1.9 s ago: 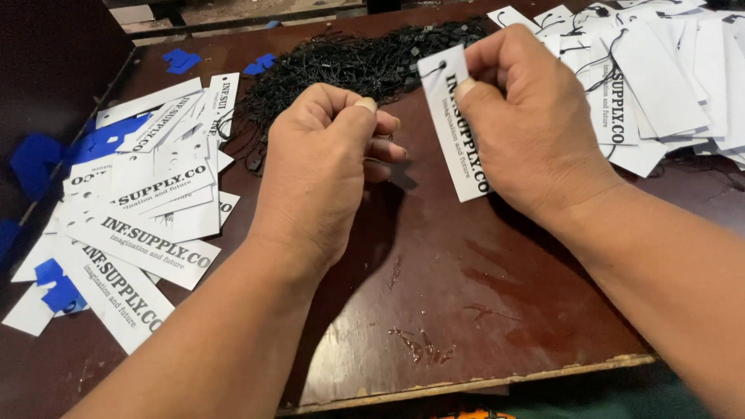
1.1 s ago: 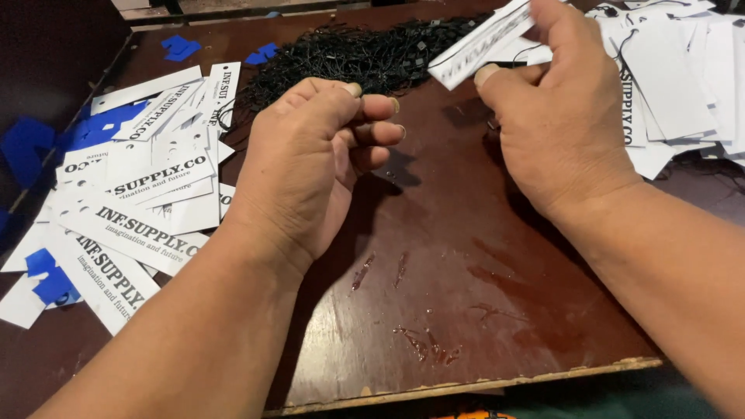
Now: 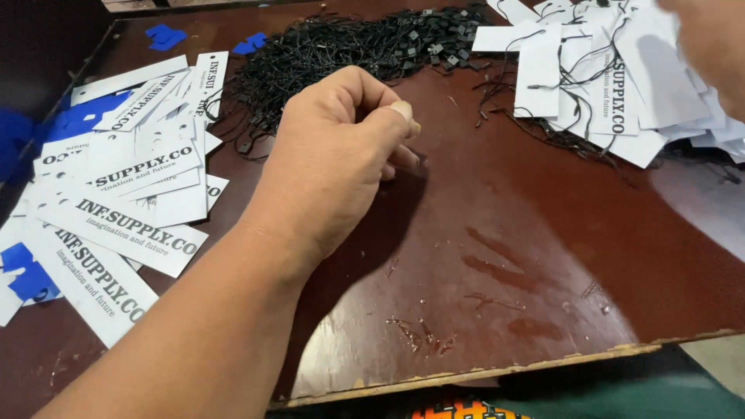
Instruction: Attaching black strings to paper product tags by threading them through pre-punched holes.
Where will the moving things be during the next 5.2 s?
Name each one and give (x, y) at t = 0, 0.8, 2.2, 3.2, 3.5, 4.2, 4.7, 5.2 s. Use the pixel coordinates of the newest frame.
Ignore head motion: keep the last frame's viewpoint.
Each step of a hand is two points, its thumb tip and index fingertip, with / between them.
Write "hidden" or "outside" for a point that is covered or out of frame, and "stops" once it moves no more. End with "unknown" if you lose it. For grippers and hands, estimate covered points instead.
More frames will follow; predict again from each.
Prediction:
black string with plastic fastener: hidden hidden hidden (396, 117) (400, 106) (409, 90) (406, 88) (402, 88)
small bunch of black strings: hidden (368, 119) (386, 117) (385, 119) (386, 120) (387, 118) (385, 117) (381, 109)
left hand: (405, 121)/(396, 133) (335, 105)/(345, 103) (367, 120)/(379, 123) (370, 120)/(383, 122) (368, 121)/(381, 122) (368, 119)/(381, 120) (370, 120)/(380, 122) (372, 113)/(378, 92)
right hand: (691, 21)/outside (430, 96)/(419, 73) (430, 89)/(417, 90) (412, 112)/(420, 111) (416, 101)/(423, 103) (436, 82)/(417, 81) (427, 84)/(426, 86) (422, 81)/(423, 84)

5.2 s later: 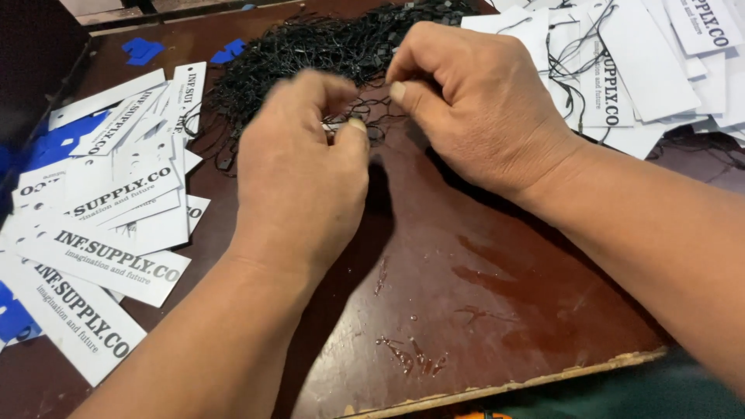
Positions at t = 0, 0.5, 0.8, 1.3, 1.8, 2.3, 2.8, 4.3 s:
black string with plastic fastener: (378, 95) (405, 74) (473, 97) (438, 68) (376, 117) (443, 97) (458, 90) (369, 113)
small bunch of black strings: (359, 119) (383, 116) (384, 119) (379, 119) (371, 132) (377, 125) (370, 125) (346, 110)
left hand: (349, 124)/(354, 101) (373, 119)/(381, 119) (364, 120)/(375, 133) (356, 119)/(366, 137) (360, 109)/(367, 123) (357, 114)/(365, 123) (350, 108)/(358, 121) (367, 107)/(380, 81)
right hand: (400, 87)/(400, 91) (429, 43)/(405, 36) (488, 28)/(492, 49) (465, 66)/(428, 66) (373, 115)/(384, 123) outside/(487, 69) (466, 8)/(480, 57) (366, 125)/(369, 127)

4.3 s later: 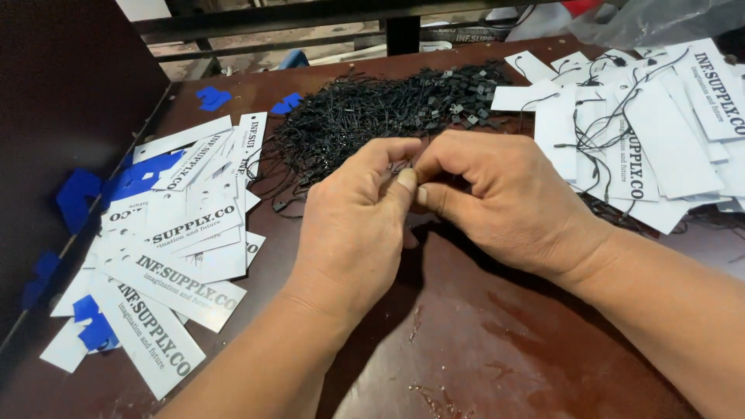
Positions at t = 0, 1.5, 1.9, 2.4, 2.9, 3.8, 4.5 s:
white printed paper tag: (175, 285) (179, 288) (135, 274) (420, 187) (431, 206) (430, 203) (427, 208)
black string with plastic fastener: (414, 180) (443, 173) (439, 175) (441, 163) (443, 151) stops
small bunch of black strings: (393, 175) (384, 195) (384, 195) hidden hidden hidden hidden
left hand: (413, 175)/(425, 153) (189, 242)/(108, 256) (116, 206)/(135, 182) (387, 170)/(391, 139) (424, 170)/(433, 155) (445, 165)/(456, 145) (442, 172)/(460, 162)
right hand: (412, 190)/(414, 192) (452, 147)/(456, 160) (447, 150)/(452, 165) (445, 148)/(454, 167) (454, 152)/(455, 157) (448, 155)/(451, 164) (448, 147)/(456, 158)

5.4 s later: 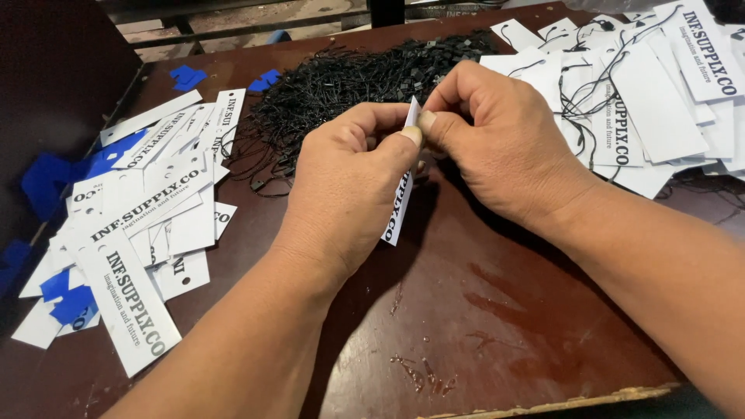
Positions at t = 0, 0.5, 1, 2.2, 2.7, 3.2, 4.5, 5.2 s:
white printed paper tag: (400, 172) (424, 184) (467, 177) (437, 156) (473, 97) (498, 76) (634, 71) (634, 71)
black string with plastic fastener: (420, 118) (411, 122) (409, 122) (379, 114) (462, 61) (485, 36) (597, 47) (597, 47)
left hand: (414, 133)/(434, 117) (404, 133)/(412, 132) (399, 131)/(397, 151) (326, 111)/(329, 111) (400, 132)/(392, 156) (422, 157)/(421, 157) (421, 169)/(410, 168) (425, 177)/(397, 173)
right hand: (420, 115)/(428, 128) (418, 120)/(422, 135) (422, 128)/(416, 150) (437, 115)/(426, 89) (472, 94)/(477, 39) (504, 73)/(510, 37) (446, 101)/(427, 88) (431, 112)/(452, 122)

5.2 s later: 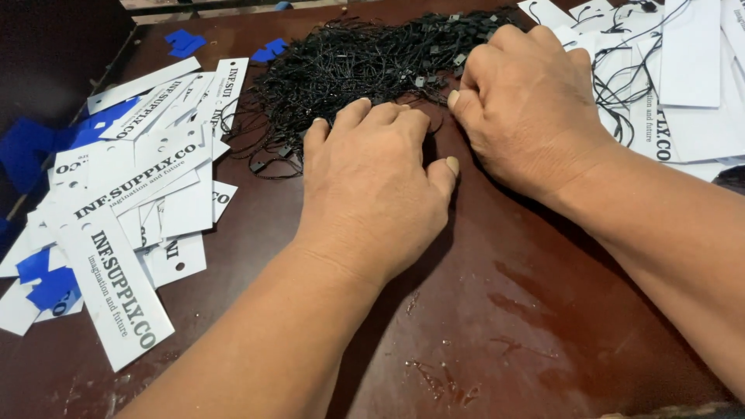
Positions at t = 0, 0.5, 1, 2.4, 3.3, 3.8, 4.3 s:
black string with plastic fastener: hidden hidden (439, 106) (434, 110) (459, 111) (480, 116) (470, 119)
left hand: (448, 163)/(416, 157) (460, 163)/(451, 136) (442, 158)/(412, 155) (413, 123)/(409, 95) (439, 139)/(443, 99) (481, 128)/(480, 99) (449, 118)/(444, 87)
right hand: (454, 91)/(477, 104) (469, 99)/(463, 105) (467, 81)/(468, 75) (471, 89)/(444, 61) (482, 123)/(487, 116) (501, 118)/(499, 125) (490, 120)/(507, 129)

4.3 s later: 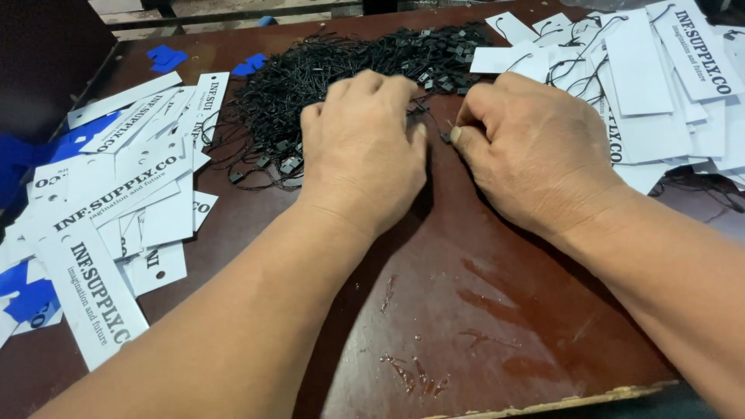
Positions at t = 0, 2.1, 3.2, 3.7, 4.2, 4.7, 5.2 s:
black string with plastic fastener: (440, 128) (455, 129) (452, 147) (446, 126) (450, 145) (449, 120) (431, 95)
left hand: (420, 127)/(415, 98) (426, 109)/(420, 117) (419, 110)/(420, 113) (426, 116)/(429, 106) (415, 118)/(433, 113) (433, 108)/(417, 111) (395, 75)/(391, 96)
right hand: (458, 128)/(474, 137) (457, 106)/(458, 75) (464, 98)/(457, 83) (454, 124)/(447, 126) (454, 116)/(450, 122) (466, 119)/(449, 116) (464, 109)/(450, 107)

